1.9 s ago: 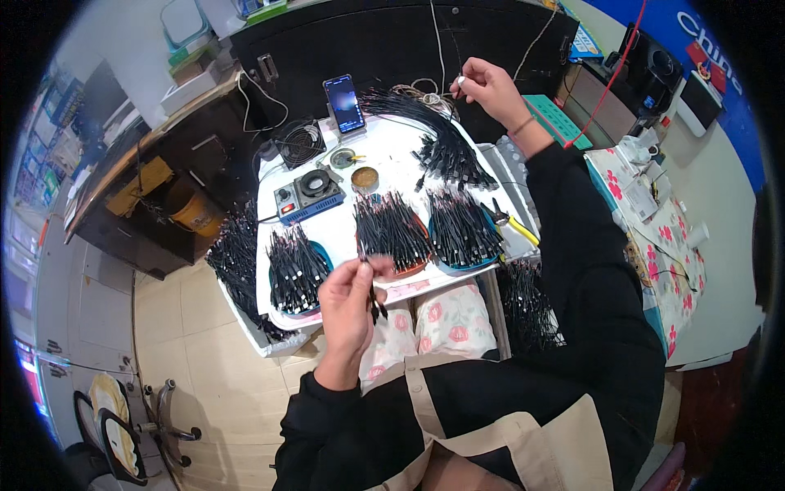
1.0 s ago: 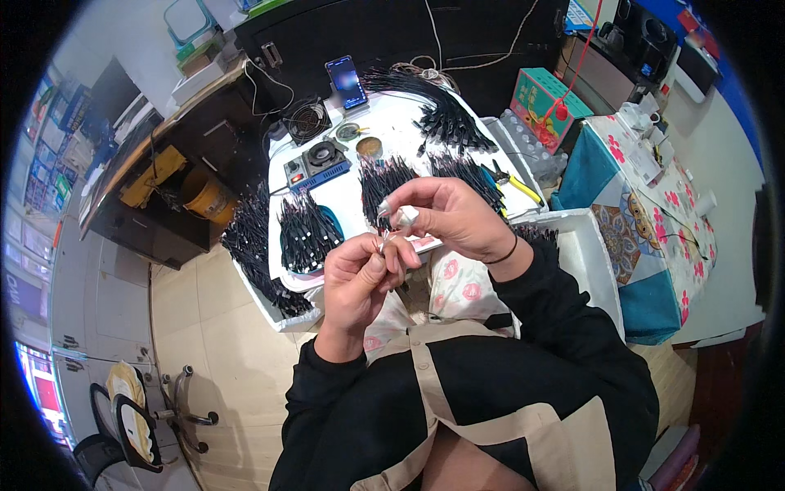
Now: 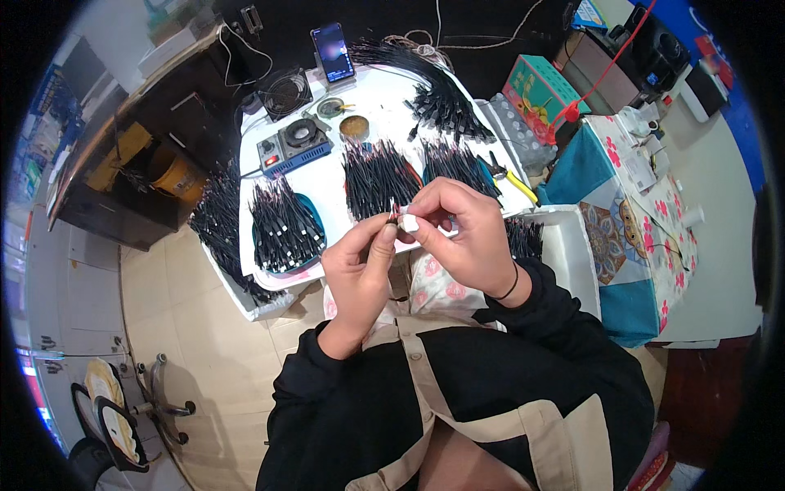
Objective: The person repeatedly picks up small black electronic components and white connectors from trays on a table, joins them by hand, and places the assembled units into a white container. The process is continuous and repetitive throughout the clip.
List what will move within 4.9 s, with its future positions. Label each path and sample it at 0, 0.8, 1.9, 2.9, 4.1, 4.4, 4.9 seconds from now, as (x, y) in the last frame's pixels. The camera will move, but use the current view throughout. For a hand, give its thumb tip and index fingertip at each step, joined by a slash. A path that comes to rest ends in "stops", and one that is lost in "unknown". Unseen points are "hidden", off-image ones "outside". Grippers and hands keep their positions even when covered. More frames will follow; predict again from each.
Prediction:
black cable bundle: (394, 239) (405, 266) (401, 281) (408, 285) (415, 280) (414, 283) (406, 308)
left hand: (392, 230)/(397, 217) (407, 258)/(419, 254) (403, 268)/(413, 266) (415, 280)/(423, 285) (415, 285)/(422, 266) (421, 284)/(423, 276) (414, 308)/(418, 301)
right hand: (415, 230)/(420, 218) (417, 243)/(409, 240) (432, 237)/(439, 237) (441, 272)/(439, 259) (444, 268)/(436, 269) (447, 275)/(441, 259) (444, 291)/(432, 276)

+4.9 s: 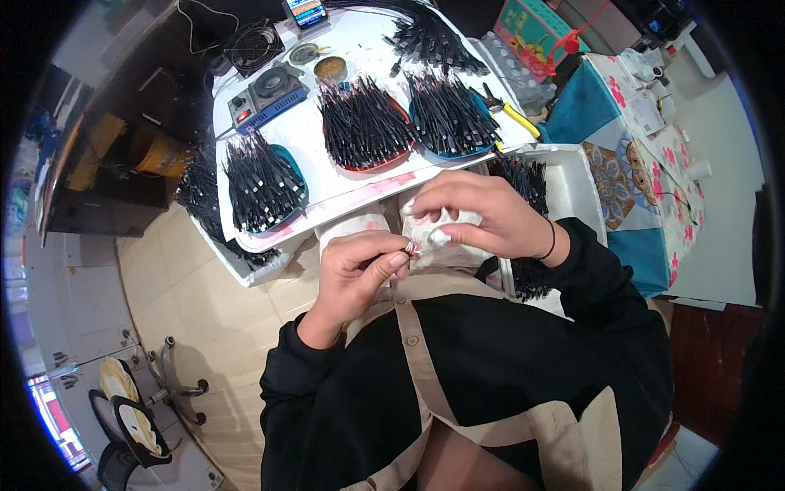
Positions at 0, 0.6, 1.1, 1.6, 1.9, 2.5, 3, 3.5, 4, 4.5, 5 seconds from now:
black cable bundle: (397, 258) (398, 264) (400, 253) (407, 255) (403, 261) (398, 250) (392, 232) (313, 169) (285, 142) (282, 141) (255, 147)
left hand: (406, 257)/(411, 249) (397, 249)/(407, 238) (390, 245)/(404, 240) (409, 254)/(414, 242) (395, 249)/(411, 244) (402, 247)/(406, 235) (383, 237)/(389, 214) (320, 122)/(321, 114) (324, 70)/(325, 64) (324, 73)/(322, 73) (263, 85)/(261, 81)
right hand: (440, 236)/(424, 218) (440, 212)/(435, 204) (427, 238)/(416, 222) (439, 232)/(429, 232) (433, 241)/(423, 230) (432, 233)/(423, 220) (414, 220)/(413, 204) (427, 230)/(430, 226) stops

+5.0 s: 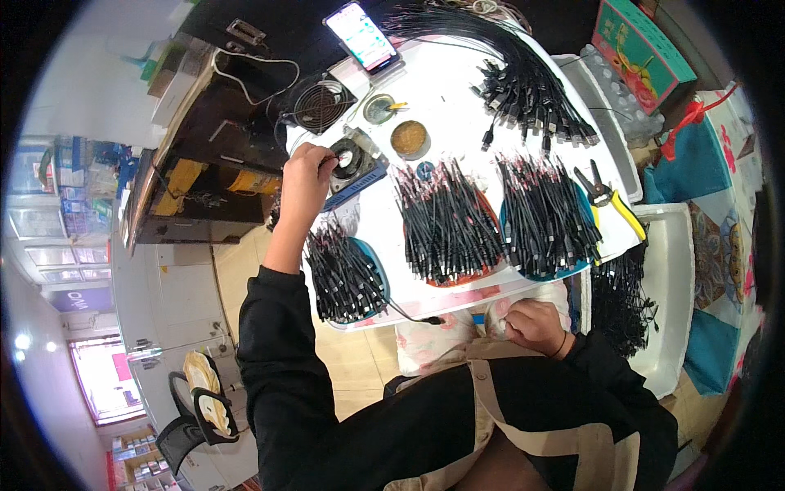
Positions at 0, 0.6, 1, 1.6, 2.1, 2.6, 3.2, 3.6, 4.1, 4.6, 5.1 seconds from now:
black cable bundle: (334, 233) (335, 232) (336, 232) (395, 371) (728, 346) (623, 238) hidden hidden hidden hidden hidden
black cable bundle: hidden hidden hidden hidden hidden hidden hidden (322, 259) (381, 346) (416, 371) (419, 388)
short black cable: hidden hidden hidden hidden hidden hidden hidden hidden (466, 313) (427, 393) hidden
left hand: (334, 160)/(331, 155) (334, 160)/(334, 155) (333, 157)/(331, 155) (372, 331)/(375, 311) (445, 331)/(450, 292) (356, 300)/(355, 291) (337, 236)/(337, 238) (316, 241)/(320, 243) (362, 309)/(379, 298) (399, 361)/(411, 351) (419, 369)/(428, 361)
right hand: (505, 325)/(512, 322) (504, 326)/(509, 322) (506, 326)/(510, 322) (478, 343)/(469, 309) (706, 363)/(696, 350) (622, 245)/(628, 249) (600, 225)/(604, 221) (482, 198)/(493, 198) (463, 291)/(470, 282) (428, 373)/(437, 371) (430, 379)/(427, 367)

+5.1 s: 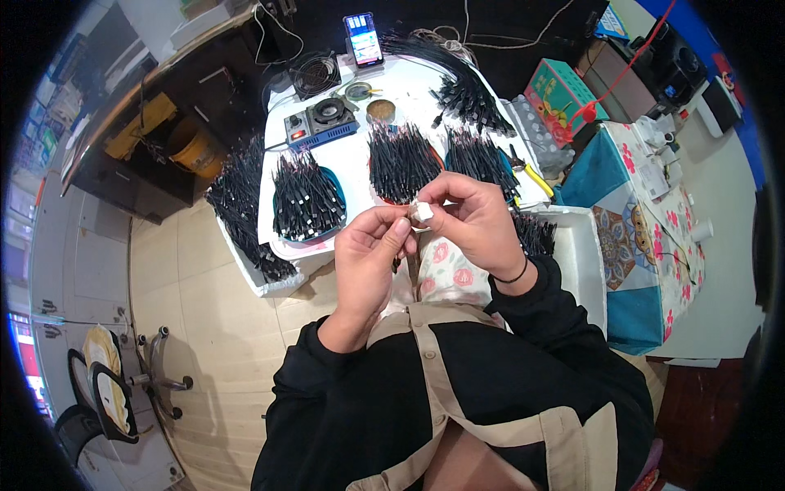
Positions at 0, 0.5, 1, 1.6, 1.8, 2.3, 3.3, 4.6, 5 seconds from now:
black cable bundle: (404, 239) (408, 243) (420, 236) (394, 204) (392, 195) (389, 197) (420, 243) (414, 212) (422, 219)
short black cable: hidden hidden hidden hidden hidden hidden (493, 172) (428, 238) hidden
left hand: (403, 221)/(411, 215) (408, 228)/(419, 221) (413, 227)/(420, 216) (386, 199)/(395, 196) (383, 191)/(393, 191) (381, 190)/(388, 189) (422, 225)/(430, 224) (409, 189)/(416, 181) (420, 201)/(426, 192)
right hand: (422, 211)/(417, 205) (422, 210)/(411, 209) (425, 208)/(407, 202) (390, 59)/(377, 58) (392, 30)/(382, 21) (385, 64)/(387, 49) (494, 159)/(499, 164) (437, 221)/(437, 212) (442, 193)/(440, 184)

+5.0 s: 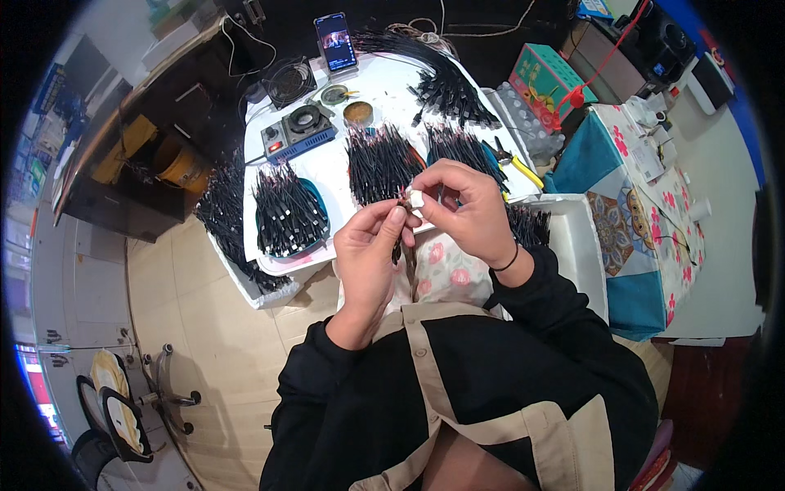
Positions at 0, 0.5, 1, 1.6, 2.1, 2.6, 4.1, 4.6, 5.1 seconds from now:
black cable bundle: (401, 230) (402, 233) (411, 240) (405, 227) (402, 234) (408, 247) (411, 254) (402, 251) (411, 258)
left hand: (398, 211)/(405, 200) (402, 215)/(409, 205) (409, 221)/(418, 217) (403, 214)/(408, 203) (402, 216)/(406, 207) (404, 222)/(414, 215) (409, 231)/(419, 227) (401, 229)/(405, 219) (410, 234)/(421, 233)
right hand: (420, 202)/(417, 191) (421, 204)/(417, 197) (427, 205)/(414, 197) (424, 208)/(419, 199) (420, 213)/(418, 204) (421, 214)/(419, 206) (430, 227)/(425, 216) (426, 240)/(429, 224) (429, 228)/(423, 215)

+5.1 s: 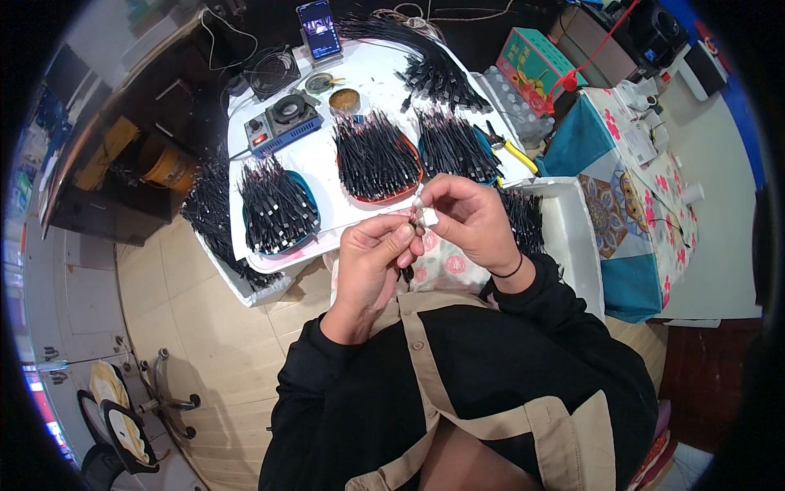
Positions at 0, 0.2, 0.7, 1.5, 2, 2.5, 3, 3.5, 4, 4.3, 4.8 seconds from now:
black cable bundle: (408, 249) (409, 250) (423, 251) (372, 220) (351, 191) (392, 266) (406, 218) (423, 302) (403, 250) (387, 235) (408, 256)
long black USB cable: hidden hidden hidden (433, 42) (384, 246) (401, 315) hidden hidden hidden hidden hidden
left hand: (406, 224)/(417, 223) (410, 226)/(420, 223) (421, 244)/(429, 236) (369, 196)/(378, 196) (320, 132)/(338, 131) (378, 224)/(390, 222) (402, 191)/(411, 180) (423, 273)/(436, 262) (399, 243)/(409, 236) (387, 228)/(397, 221) (407, 246)/(415, 238)
right hand: (426, 218)/(419, 204) (428, 217)/(421, 206) (428, 218)/(403, 205) (430, 38)/(437, 44) (410, 280)/(412, 272) (447, 178)/(430, 165) (427, 181)/(426, 175) (448, 272)/(448, 265) (424, 233)/(417, 218) (405, 214)/(400, 209) (429, 237)/(423, 225)

